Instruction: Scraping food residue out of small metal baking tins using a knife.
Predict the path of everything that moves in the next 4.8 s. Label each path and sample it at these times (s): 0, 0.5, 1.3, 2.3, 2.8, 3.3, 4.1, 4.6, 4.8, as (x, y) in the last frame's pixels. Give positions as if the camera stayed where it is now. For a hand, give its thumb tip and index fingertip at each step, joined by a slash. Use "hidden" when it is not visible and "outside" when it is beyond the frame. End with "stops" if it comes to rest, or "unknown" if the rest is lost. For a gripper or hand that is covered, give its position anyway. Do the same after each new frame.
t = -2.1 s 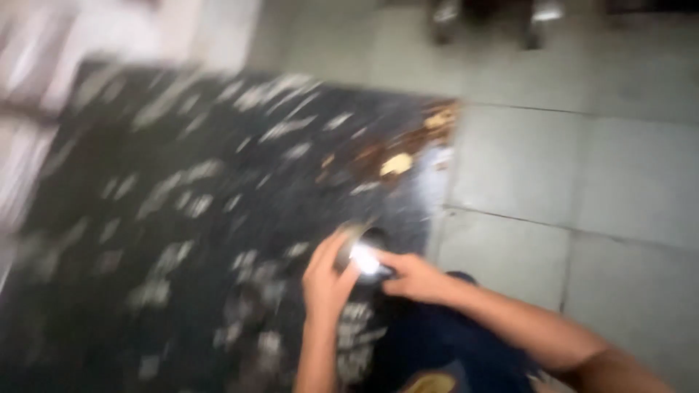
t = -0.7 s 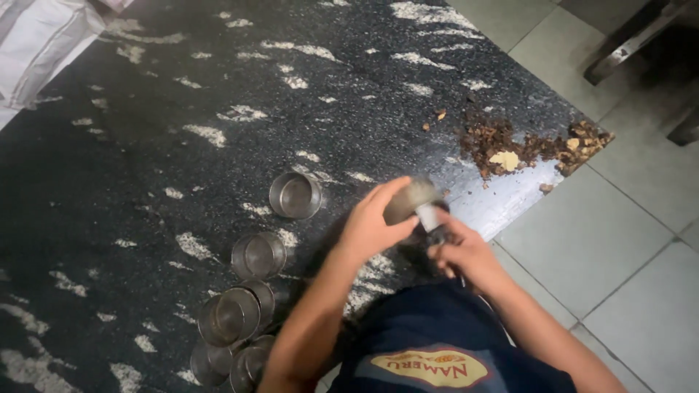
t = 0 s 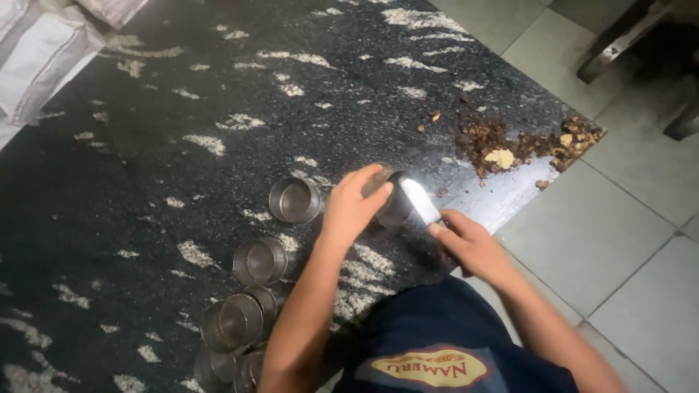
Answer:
wide round metal baking tin: (388, 196) (372, 202) (404, 193) (403, 185) (396, 171) (380, 167) (360, 171) (345, 184) (347, 186)
black-handled knife: (430, 218) (462, 213) (425, 216) (438, 189) (422, 209) (422, 253) (422, 243) (441, 221) (486, 188)
left hand: (392, 191)/(384, 168) (379, 226)/(380, 193) (395, 216)/(374, 181) (404, 204)/(386, 155) (402, 198)/(382, 156) (384, 189)/(355, 156) (356, 190)/(328, 162) (334, 202)/(317, 178) (331, 203)/(317, 181)
right hand: (432, 241)/(427, 219) (457, 227)/(455, 241) (436, 211)/(421, 217) (449, 221)/(441, 191) (427, 226)/(414, 209) (447, 272)/(421, 241) (431, 242)/(430, 221) (464, 234)/(459, 208) (490, 217)/(487, 198)

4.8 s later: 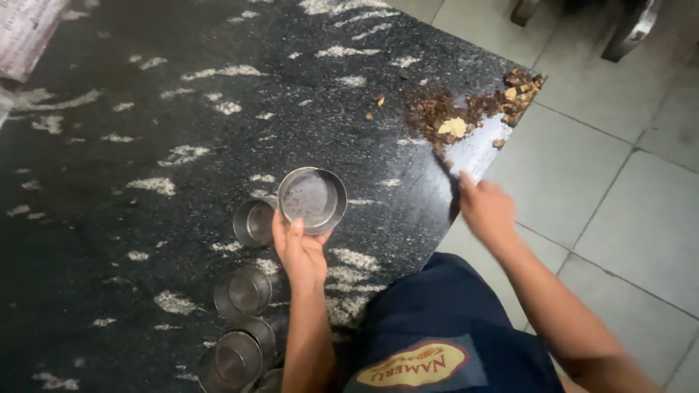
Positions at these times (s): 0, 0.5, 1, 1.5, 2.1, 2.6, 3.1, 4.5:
wide round metal baking tin: (312, 201) (329, 209) (342, 203) (346, 208) (369, 197) (359, 195) (363, 208) (311, 180)
black-handled knife: (452, 175) (495, 179) (510, 208) (483, 195) (488, 200) (382, 219) (394, 205) (385, 246)
left hand: (298, 222)/(281, 201) (312, 226)/(304, 200) (324, 222)/(317, 196) (328, 223)/(322, 198) (348, 213)/(342, 186) (352, 220)/(324, 190) (362, 218)/(349, 182) (325, 202)/(283, 169)
right hand: (462, 203)/(456, 184) (500, 181)/(493, 193) (509, 213)/(505, 226) (485, 206)/(491, 196) (489, 219)/(490, 206) (398, 213)/(391, 212) (420, 233)/(398, 208) (411, 256)/(384, 225)

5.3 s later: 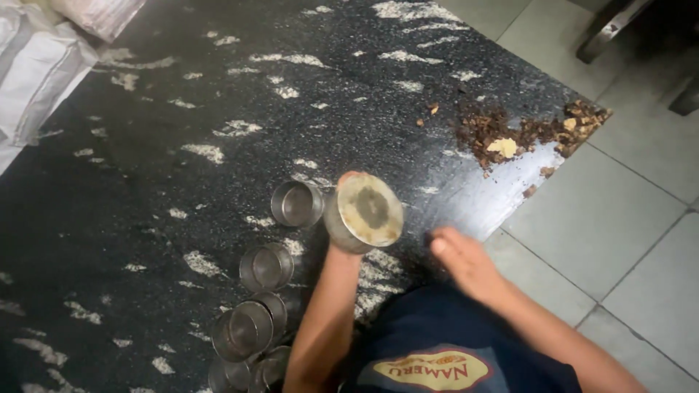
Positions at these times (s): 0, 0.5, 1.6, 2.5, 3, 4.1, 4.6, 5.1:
wide round metal baking tin: (365, 213) (364, 219) (383, 252) (366, 267) (316, 232) (339, 205) stops
black-handled knife: (434, 242) hidden (453, 198) (407, 221) (485, 204) (554, 197) (526, 149) (537, 172)
left hand: (333, 186)/(349, 168) (354, 200)/(368, 185) (361, 200)/(379, 195) (373, 221)/(387, 197) (301, 228)/(292, 217) (362, 240)/(349, 208) unknown
right hand: (444, 238)/(439, 236) (437, 227)/(440, 233) (450, 222)/(457, 228) (417, 231)/(427, 230) (491, 212)/(490, 228) (556, 212)/(569, 214) (529, 152)/(525, 170) (536, 162)/(530, 183)

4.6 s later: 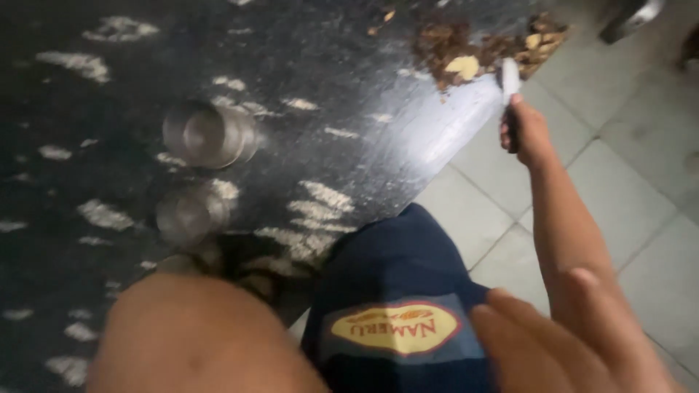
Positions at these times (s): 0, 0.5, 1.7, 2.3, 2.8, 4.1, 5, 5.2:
small round metal baking tin: (192, 213) (192, 213) (192, 213) (392, 196) (478, 154) (486, 139) (497, 153) (461, 149)
black-handled knife: (511, 96) (520, 123) (514, 125) (515, 191) (428, 167) (401, 160) (406, 155) (386, 174)
right hand: (515, 99)/(507, 120) (521, 111)/(511, 135) (508, 149)/(513, 129) (519, 192)/(515, 204) (436, 181)/(439, 169) (405, 159)/(412, 172) (405, 170)/(415, 177) (398, 167)/(407, 167)

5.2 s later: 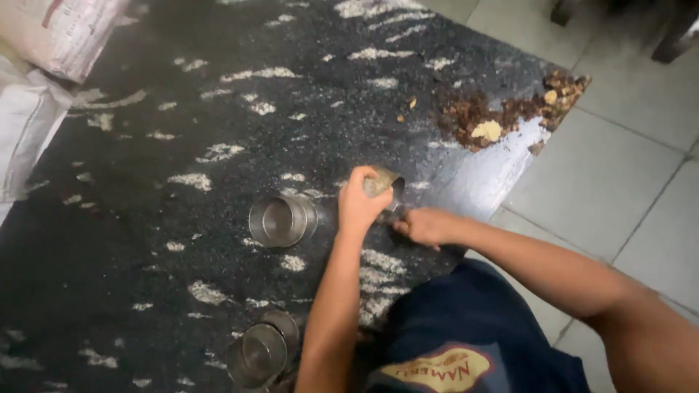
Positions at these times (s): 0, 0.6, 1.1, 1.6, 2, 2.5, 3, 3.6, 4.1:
small round metal baking tin: (383, 190) (383, 191) (380, 192) (381, 197) (381, 195) (379, 203) (379, 196) (375, 200) (376, 214)
black-handled knife: (393, 219) (397, 214) (400, 206) (406, 199) (403, 215) (387, 229) (396, 209) stops
left hand: (390, 186)/(371, 172) (385, 194)/(366, 171) (390, 187)/(372, 172) (387, 187)/(369, 174) (388, 188)/(371, 172) (384, 194)/(366, 181) (389, 199)/(373, 181) (380, 200)/(362, 185) (374, 212)/(358, 188)
right hand: (401, 213)/(412, 212) (399, 217)/(413, 231) (403, 205)/(423, 224) (403, 204)/(419, 210) (403, 225)/(421, 235) (397, 211)/(411, 218) (396, 213)/(406, 228) (398, 204)/(415, 203) (396, 224)/(411, 221)

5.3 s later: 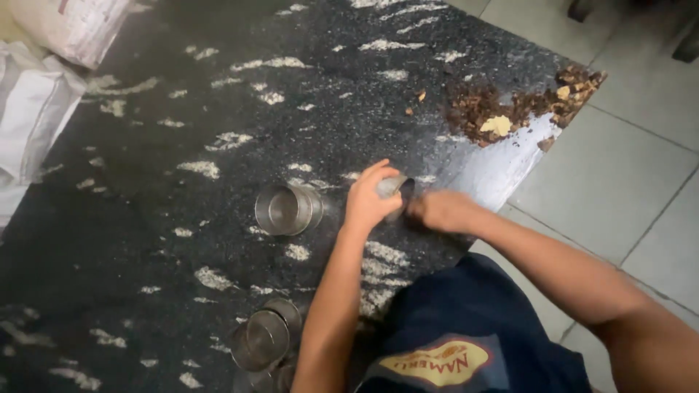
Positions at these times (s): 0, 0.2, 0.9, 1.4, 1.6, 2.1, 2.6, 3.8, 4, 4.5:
small round metal baking tin: (393, 194) (391, 190) (388, 196) (383, 194) (374, 207) (381, 203) (381, 194) (377, 205) (376, 196) (369, 192)
black-handled knife: (411, 210) (405, 217) (406, 211) (399, 222) (406, 204) (395, 227) (406, 205) (404, 205) (394, 233) (401, 226)
left hand: (399, 197)/(395, 175) (399, 198)/(388, 170) (394, 198)/(377, 173) (391, 199)/(370, 173) (381, 204)/(362, 180) (385, 205)/(367, 177) (389, 202)/(371, 182) (385, 208)/(370, 193) (381, 203)/(365, 186) (362, 187)/(345, 176)
right hand: (407, 226)/(422, 237) (408, 218)/(418, 232) (402, 226)/(416, 236) (400, 218)/(411, 225) (401, 212)/(416, 206) (398, 234)/(404, 243) (407, 210)/(426, 210) (399, 222)/(407, 231) (390, 230)/(406, 247) (428, 250)/(403, 217)

